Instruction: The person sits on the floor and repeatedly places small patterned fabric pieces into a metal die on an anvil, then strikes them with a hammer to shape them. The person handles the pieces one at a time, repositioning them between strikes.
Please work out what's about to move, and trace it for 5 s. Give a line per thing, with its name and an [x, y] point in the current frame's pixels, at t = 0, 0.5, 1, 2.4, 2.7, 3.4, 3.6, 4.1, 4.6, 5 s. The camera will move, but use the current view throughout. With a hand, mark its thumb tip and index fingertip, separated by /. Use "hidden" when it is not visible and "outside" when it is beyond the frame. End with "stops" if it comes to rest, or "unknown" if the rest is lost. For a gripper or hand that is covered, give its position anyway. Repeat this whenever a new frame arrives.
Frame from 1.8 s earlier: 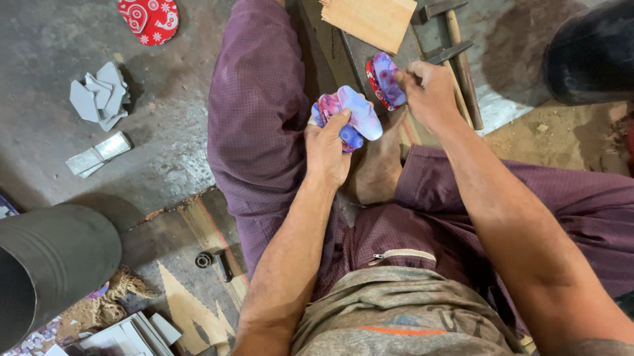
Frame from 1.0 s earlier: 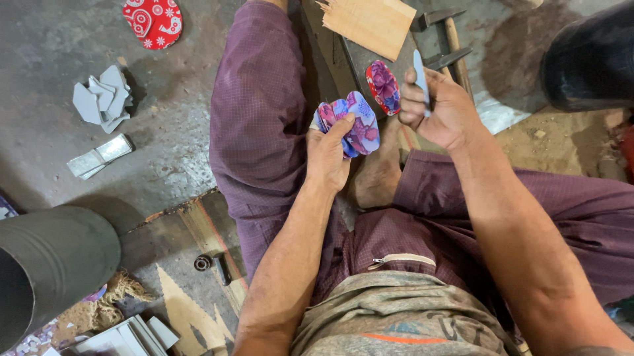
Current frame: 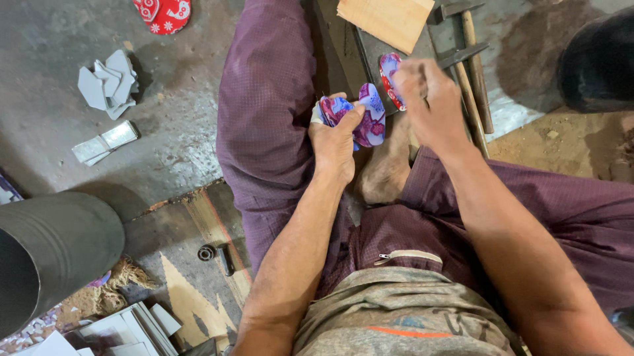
bunch of purple and red patterned oval pieces: [355, 116] [352, 111] [342, 83] [342, 84] [335, 87] [219, 94] [167, 179] [137, 184] [347, 100] [353, 97]
stack of purple floral oval pieces: [392, 81] [392, 81] [392, 81] [388, 37] [387, 29] hidden hidden hidden hidden hidden
left hand: [359, 106]/[343, 92] [360, 112]/[353, 97] [349, 65]/[341, 61] [362, 64]/[348, 56] [365, 65]/[353, 66] [217, 104]/[204, 92] [161, 176]/[143, 184] [103, 169]/[124, 154] [363, 94]/[349, 81] [355, 78]/[357, 71]
right hand: [396, 73]/[398, 62] [406, 84]/[400, 76] [365, 85]/[369, 72] [389, 47]/[406, 24] [384, 41]/[400, 6] [288, 97]/[276, 68] [337, 83]/[336, 66] [376, 92]/[370, 80] [354, 123]/[364, 90] [369, 111]/[385, 65]

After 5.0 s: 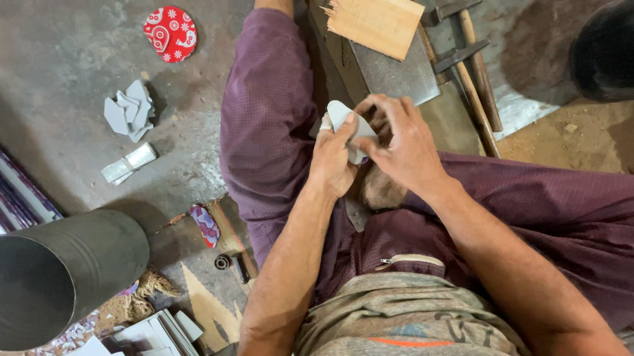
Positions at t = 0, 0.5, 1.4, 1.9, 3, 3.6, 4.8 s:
bunch of purple and red patterned oval pieces: [350, 129] [356, 125] [354, 128] [353, 130] [342, 128] [332, 127] [334, 120]
left hand: [351, 112]/[353, 104] [330, 104]/[358, 100] [348, 120]/[351, 100] [354, 124]/[351, 105] [338, 122]/[335, 102] [335, 114]/[329, 102] [349, 116]/[335, 99]
right hand: [363, 140]/[373, 103] [377, 136]/[375, 121] [390, 114]/[387, 117] [365, 144]/[375, 127] [399, 82]/[404, 79] [392, 113]/[393, 104] [382, 128]/[374, 126]

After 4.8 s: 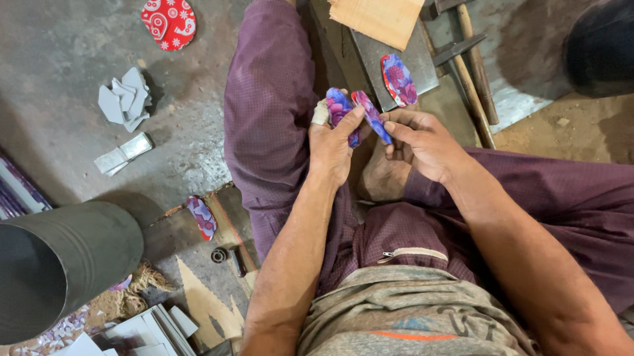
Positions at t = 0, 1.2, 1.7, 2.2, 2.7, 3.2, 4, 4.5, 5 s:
left hand: [358, 111]/[345, 95] [358, 112]/[350, 97] [361, 110]/[352, 96] [354, 107]/[345, 97] [359, 111]/[348, 96] [333, 102]/[344, 94] stops
right hand: [389, 124]/[380, 123] [399, 98]/[421, 75] [383, 135]/[380, 124] [399, 96]/[418, 80] [381, 135]/[380, 123] [401, 117]/[399, 98] [356, 142]/[369, 107] [380, 121]/[375, 107] [434, 74]/[435, 69]

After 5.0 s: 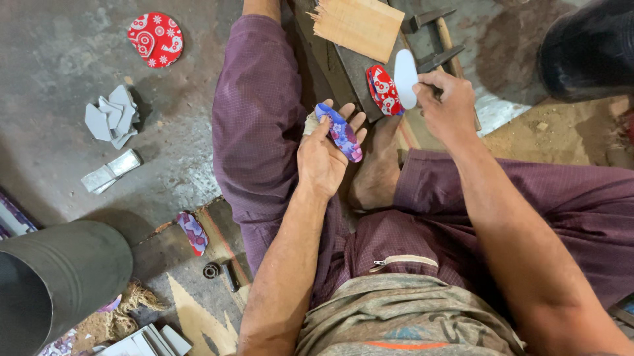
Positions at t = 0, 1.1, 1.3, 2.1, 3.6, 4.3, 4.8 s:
bunch of purple and red patterned oval pieces: [340, 133] [333, 124] [337, 123] [343, 120] [343, 132] [143, 167] hidden
stack of purple floral oval pieces: [383, 90] [383, 90] [383, 90] [383, 90] [383, 90] [376, 93] [376, 80]
left hand: [322, 117]/[330, 101] [313, 112]/[326, 98] [313, 110]/[329, 95] [318, 109]/[345, 96] [333, 121]/[340, 110] [150, 164]/[146, 154] outside
right hand: [417, 87]/[418, 82] [344, 155]/[355, 131] [351, 151]/[362, 132] [354, 141]/[365, 129] [414, 89]/[408, 91] [377, 107]/[398, 93] [373, 93]/[392, 69]

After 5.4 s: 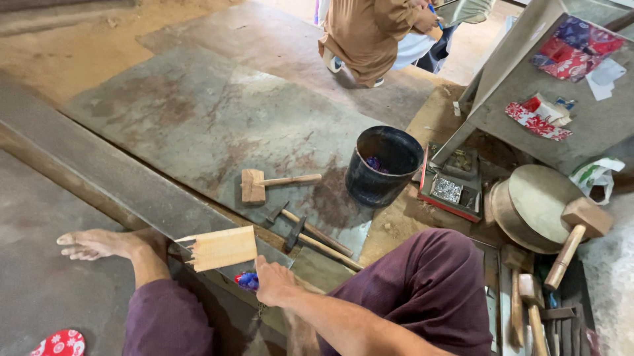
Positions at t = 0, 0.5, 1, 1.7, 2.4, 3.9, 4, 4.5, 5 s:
stack of purple floral oval pieces: [248, 281] [228, 330] hidden hidden outside outside outside outside [133, 279]
round metal ring die: outside outside outside outside outside hidden hidden hidden [259, 285]
short dark metal punch: outside outside outside outside outside hidden outside outside [260, 260]
left hand: [71, 222]/[27, 233] [70, 219]/[22, 237] [70, 242]/[54, 256] outside outside outside outside outside [141, 268]/[126, 242]
right hand: [264, 288]/[263, 264] [251, 329]/[250, 323] outside/[260, 350] outside outside outside outside outside [245, 270]/[247, 277]

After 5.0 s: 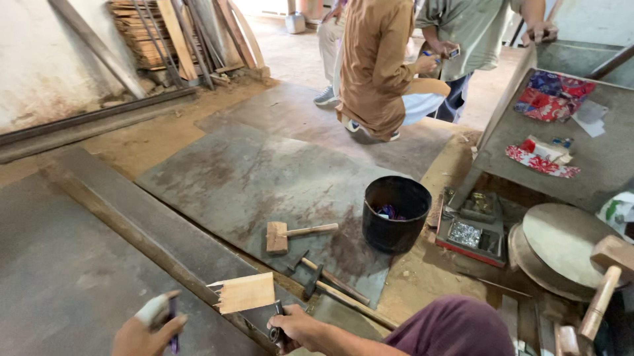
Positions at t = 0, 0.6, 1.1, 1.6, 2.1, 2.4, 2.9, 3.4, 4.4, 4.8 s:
stack of purple floral oval pieces: [173, 326] [236, 263] [237, 294] [270, 327] [263, 355] [232, 294] [240, 289] [266, 314] [248, 304] [249, 309]
round metal ring die: [276, 334] [268, 302] [266, 308] [266, 308] [266, 308] [269, 311] [268, 314] [270, 319] hidden hidden
short dark metal punch: [279, 311] [280, 288] [291, 300] [329, 311] stops
left hand: [180, 316]/[171, 293] [245, 264]/[240, 247] [235, 289]/[230, 278] [269, 318]/[277, 314] [265, 355]/[269, 349] [238, 287]/[233, 282] [250, 297]/[242, 283] [255, 312]/[254, 311] [247, 301]/[248, 301] [247, 313]/[247, 312]
right hand: [266, 320]/[268, 327] [267, 290]/[266, 299] [289, 305]/[292, 300] outside/[264, 300] outside/[257, 321] [268, 325]/[271, 302] [267, 330]/[272, 306] [275, 309]/[274, 308] [266, 307]/[266, 307] [263, 323]/[263, 302]

